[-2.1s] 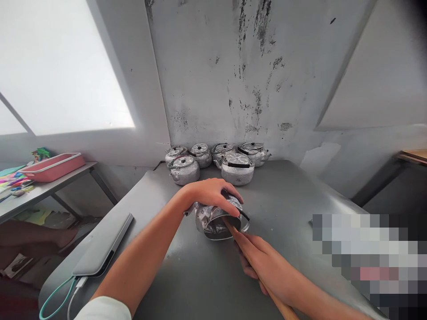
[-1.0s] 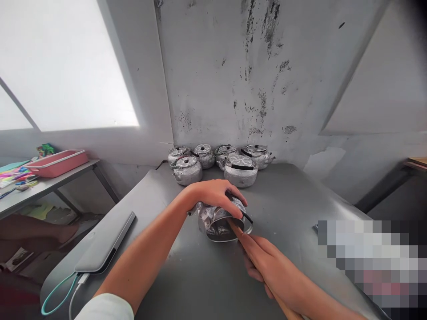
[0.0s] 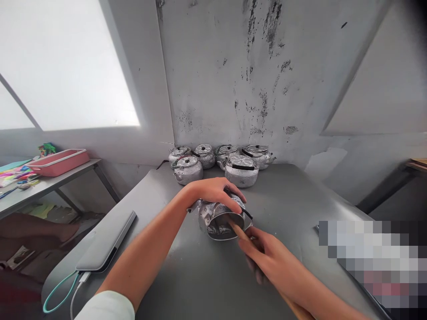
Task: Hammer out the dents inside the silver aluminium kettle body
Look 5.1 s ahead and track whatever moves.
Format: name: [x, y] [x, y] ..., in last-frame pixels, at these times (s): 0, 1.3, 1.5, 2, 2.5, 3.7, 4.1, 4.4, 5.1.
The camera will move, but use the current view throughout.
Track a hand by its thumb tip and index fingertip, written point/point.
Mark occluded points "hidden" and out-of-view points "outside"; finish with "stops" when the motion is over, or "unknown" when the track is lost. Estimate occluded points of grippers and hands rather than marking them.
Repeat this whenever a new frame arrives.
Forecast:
wooden-handled hammer: [268, 271] [259, 277] [255, 279] [253, 277] [252, 273] [255, 273] [259, 275] [266, 277] [266, 278]
left hand: [241, 213]/[245, 204] [244, 218]/[248, 208] [245, 218]/[247, 207] [244, 213]/[246, 205] [243, 204]/[244, 199] [244, 212]/[246, 204] [244, 216]/[247, 207] [244, 217]/[247, 207] [243, 214]/[247, 205]
right hand: [238, 238]/[244, 250] [235, 239]/[230, 243] [233, 240]/[227, 242] [234, 249]/[231, 259] [234, 246]/[236, 265] [236, 244]/[233, 258] [237, 241]/[233, 253] [244, 240]/[239, 252] [238, 262]/[234, 253]

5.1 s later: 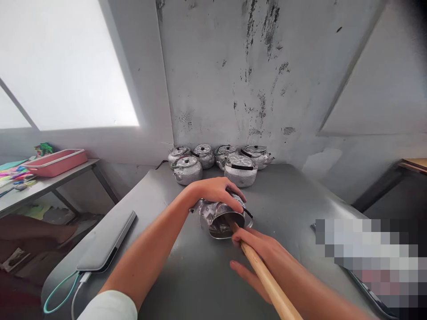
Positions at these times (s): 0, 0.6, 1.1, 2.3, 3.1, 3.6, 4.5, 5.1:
wooden-handled hammer: [265, 274] [262, 268] [266, 270] [273, 266] [276, 269] [283, 267] [265, 272] [265, 272]
right hand: [238, 259]/[234, 251] [242, 245]/[227, 226] [242, 247]/[226, 226] [242, 240]/[227, 223] [244, 238]/[228, 219] [251, 236]/[236, 222] [240, 248]/[225, 237] [242, 243]/[225, 225]

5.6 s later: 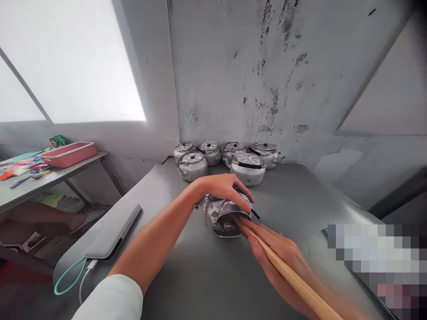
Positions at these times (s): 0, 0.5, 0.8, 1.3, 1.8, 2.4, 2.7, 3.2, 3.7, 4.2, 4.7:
wooden-handled hammer: [286, 270] [283, 269] [285, 269] [287, 268] [281, 270] [277, 270] [291, 268] [286, 265] [293, 265] [289, 269] [262, 275]
right hand: [249, 239]/[234, 222] [250, 237]/[235, 219] [252, 237]/[236, 220] [252, 237]/[235, 220] [249, 239]/[233, 222] [250, 237]/[235, 221] [252, 236]/[236, 219] [253, 232]/[238, 218] [256, 232]/[241, 217] [252, 234]/[242, 224] [268, 256]/[244, 249]

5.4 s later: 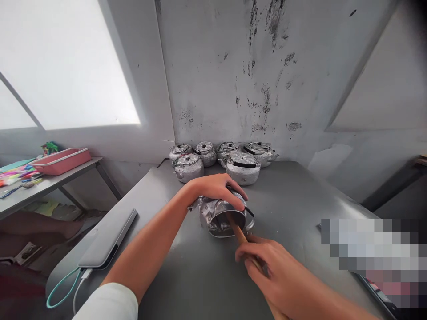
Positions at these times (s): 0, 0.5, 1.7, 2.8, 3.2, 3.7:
right hand: [252, 256]/[236, 259] [240, 245]/[238, 259] [247, 241]/[243, 260] [244, 239]/[245, 259] [244, 232]/[241, 255] [244, 232]/[241, 250]

